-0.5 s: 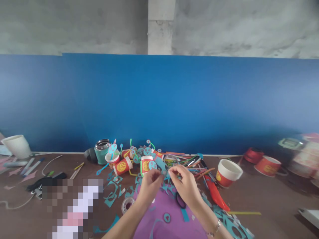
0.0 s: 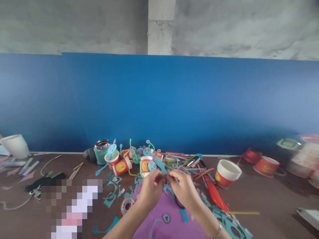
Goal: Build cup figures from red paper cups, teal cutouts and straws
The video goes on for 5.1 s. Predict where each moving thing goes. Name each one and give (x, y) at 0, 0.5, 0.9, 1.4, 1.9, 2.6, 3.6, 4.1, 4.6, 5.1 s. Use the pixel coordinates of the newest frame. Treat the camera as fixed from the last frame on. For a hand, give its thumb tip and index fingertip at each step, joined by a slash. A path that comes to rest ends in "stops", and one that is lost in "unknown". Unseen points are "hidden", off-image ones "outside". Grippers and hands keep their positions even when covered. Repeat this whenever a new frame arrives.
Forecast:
right hand: (168, 176)/(167, 184) (169, 176)/(167, 182) (169, 177)/(166, 182) (170, 177)/(167, 182) (170, 176)/(167, 180) (170, 176)/(168, 182) (169, 177)/(169, 182) (171, 174)/(169, 174) (169, 175)/(165, 180) (169, 175)/(166, 183)

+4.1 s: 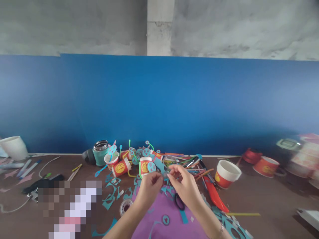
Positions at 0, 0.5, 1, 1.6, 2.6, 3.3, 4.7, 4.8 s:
red paper cup figure with teal face and straw arms: (151, 168) (151, 168) (151, 168) (151, 168) (151, 168) (146, 180) (153, 189) (153, 190)
small round teal cutout: (167, 172) (165, 175) (165, 175) (169, 171) (168, 172) (175, 167) stops
left hand: (164, 177)/(163, 184) (162, 179)/(166, 185) (162, 179)/(164, 186) (160, 179)/(163, 182) (162, 175)/(162, 177) (146, 182)/(132, 168) (154, 191)/(141, 177) (154, 191)/(141, 176)
right hand: (170, 174)/(168, 175) (168, 176)/(164, 181) (168, 176)/(166, 184) (174, 179)/(173, 181) (170, 172)/(170, 177) (176, 168)/(177, 170) (173, 171)/(176, 167) (173, 171)/(175, 165)

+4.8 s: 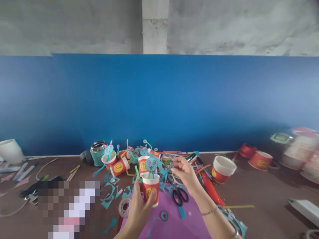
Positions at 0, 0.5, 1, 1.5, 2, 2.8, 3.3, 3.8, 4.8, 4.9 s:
red paper cup figure with teal face and straw arms: (151, 187) (155, 188) (155, 188) (155, 189) (157, 189) (135, 170) (123, 175) (126, 180) stops
small round teal cutout: (171, 164) (167, 166) (169, 164) (167, 166) (169, 167) (139, 148) (129, 150) (133, 157) stops
left hand: (152, 189)/(140, 175) (155, 196)/(146, 177) (155, 195)/(146, 176) (155, 195)/(147, 177) (156, 197)/(150, 178) (137, 172)/(131, 166) (126, 175)/(120, 168) (126, 182)/(118, 173) stops
right hand: (171, 168)/(173, 163) (169, 174)/(167, 162) (170, 170)/(172, 162) (167, 171)/(167, 166) (167, 172)/(167, 170) (164, 182)/(159, 181) (156, 220)/(147, 209) (153, 202)/(147, 201) (176, 177)/(170, 175) (175, 177)/(170, 176)

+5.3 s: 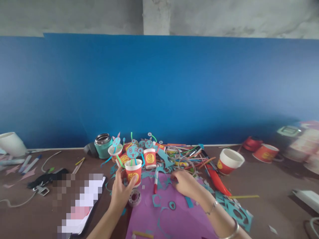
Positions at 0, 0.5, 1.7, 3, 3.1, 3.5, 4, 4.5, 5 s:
small round teal cutout: (140, 151) (151, 157) (147, 154) stops
teal paper scrap with curved cut edges: (165, 171) (165, 171) (165, 171) (170, 171) (168, 173) (165, 175) (163, 176) (167, 187) (167, 190)
white marker with red cap: (156, 181) (156, 181) (156, 181) (156, 181) (156, 181) (159, 179) (162, 178) (164, 177) (170, 171)
left hand: (135, 174)/(125, 165) (135, 175)/(128, 166) (149, 194)/(155, 187) (152, 194)/(156, 187) (155, 191)/(156, 185) (165, 183)/(164, 185) (165, 183)/(162, 185) (160, 193)/(164, 197) (159, 190)/(161, 193)
right hand: (176, 183)/(173, 182) (169, 184)/(163, 182) (169, 186)/(165, 179) (177, 160)/(181, 168) (173, 161)/(178, 171) (171, 162)/(175, 170) (172, 161)/(175, 169) (173, 169)/(166, 169) (170, 179)/(166, 178)

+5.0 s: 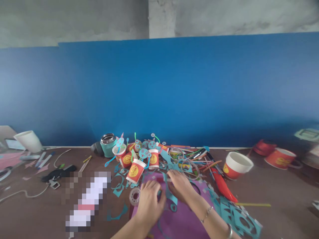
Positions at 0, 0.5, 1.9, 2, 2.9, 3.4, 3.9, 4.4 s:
white marker with red cap: (169, 172) (175, 167) (174, 182) (174, 176) (178, 183) stops
left hand: (161, 191)/(163, 195) (156, 187)/(159, 181) (163, 207)/(164, 195) (161, 207)/(166, 196) (155, 205)/(166, 204) stops
right hand: (172, 181)/(168, 180) (173, 166)/(173, 173) (174, 174)/(171, 169) (173, 179)/(171, 170) (168, 181)/(173, 186) (168, 184)/(174, 188) (167, 186)/(175, 189) (166, 187)/(174, 190)

